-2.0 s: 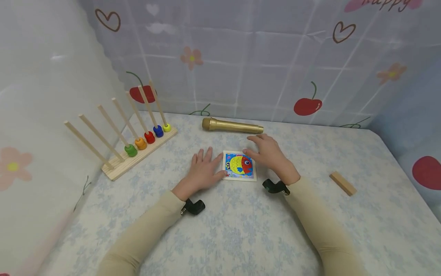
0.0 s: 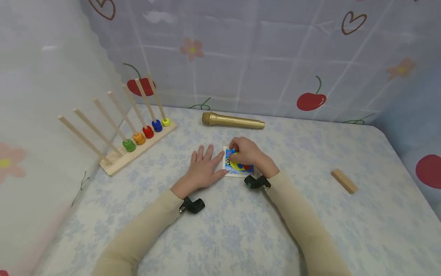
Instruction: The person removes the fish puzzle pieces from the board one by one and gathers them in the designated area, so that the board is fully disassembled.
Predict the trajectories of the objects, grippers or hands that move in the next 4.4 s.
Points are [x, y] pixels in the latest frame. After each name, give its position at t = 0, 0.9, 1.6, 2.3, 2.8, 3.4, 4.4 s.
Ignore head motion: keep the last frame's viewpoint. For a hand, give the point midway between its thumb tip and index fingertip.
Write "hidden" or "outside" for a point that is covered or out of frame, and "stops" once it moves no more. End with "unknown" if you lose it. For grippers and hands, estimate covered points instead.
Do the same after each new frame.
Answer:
blue corner puzzle piece: [229, 153] [231, 151] [266, 151] [263, 151] [264, 152] [264, 152] hidden
right hand: [231, 154] [230, 150] [268, 148] [266, 150] [265, 149] [266, 149] [241, 145]

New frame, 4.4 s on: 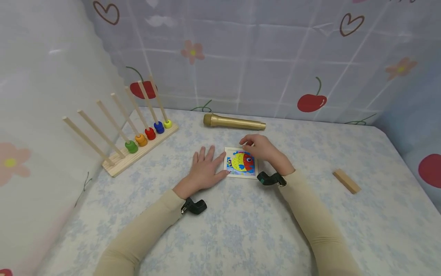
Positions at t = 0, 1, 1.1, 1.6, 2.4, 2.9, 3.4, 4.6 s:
blue and yellow fish-fin puzzle piece: [240, 155] [240, 155] [240, 155] [241, 154] [241, 153] [242, 151] [265, 146] [275, 154]
right hand: [243, 146] [239, 155] [239, 154] [239, 156] [241, 154] [246, 149] [270, 145] [280, 152]

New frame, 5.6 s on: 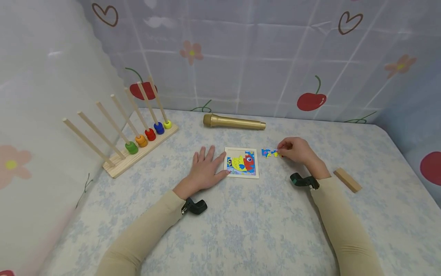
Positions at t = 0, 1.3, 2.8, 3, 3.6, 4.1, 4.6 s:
blue and red corner puzzle piece: [250, 155] [250, 155] [250, 155] [250, 155] [250, 154] [250, 153] [262, 148]
right hand: [280, 151] [259, 150] [249, 154] [249, 154] [251, 154] [251, 152] [263, 146]

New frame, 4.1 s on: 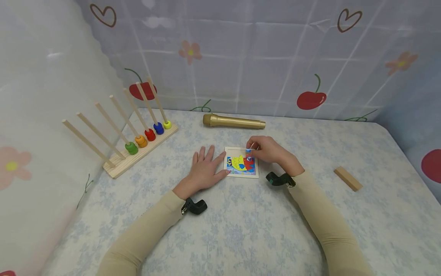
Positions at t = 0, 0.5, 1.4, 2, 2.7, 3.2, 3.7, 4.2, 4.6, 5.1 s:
blue and red corner puzzle piece: [249, 153] [262, 147] [288, 153] stops
right hand: [250, 152] [262, 145] [292, 149] [292, 150] [292, 151] [293, 150] [293, 146] [260, 146] [239, 149] [232, 157]

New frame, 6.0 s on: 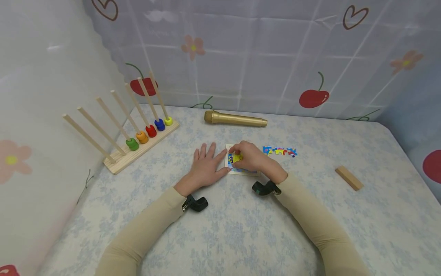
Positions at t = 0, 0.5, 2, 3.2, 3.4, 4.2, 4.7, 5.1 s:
fish-tail puzzle piece: [233, 159] [233, 159] [233, 158] [234, 156] [238, 154] [269, 158] stops
right hand: [233, 160] [234, 160] [236, 157] [238, 155] [242, 154] [273, 157] stops

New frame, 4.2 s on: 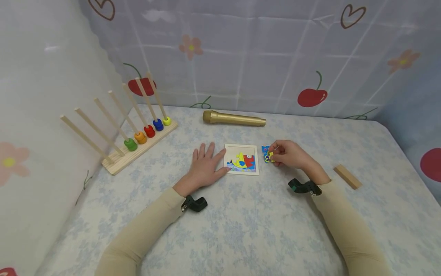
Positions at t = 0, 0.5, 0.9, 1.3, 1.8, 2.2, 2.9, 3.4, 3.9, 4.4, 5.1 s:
right hand: [272, 156] [271, 157] [271, 157] [272, 157] [272, 158] [273, 159] [274, 159] [273, 158] [249, 154] [239, 157] [240, 158]

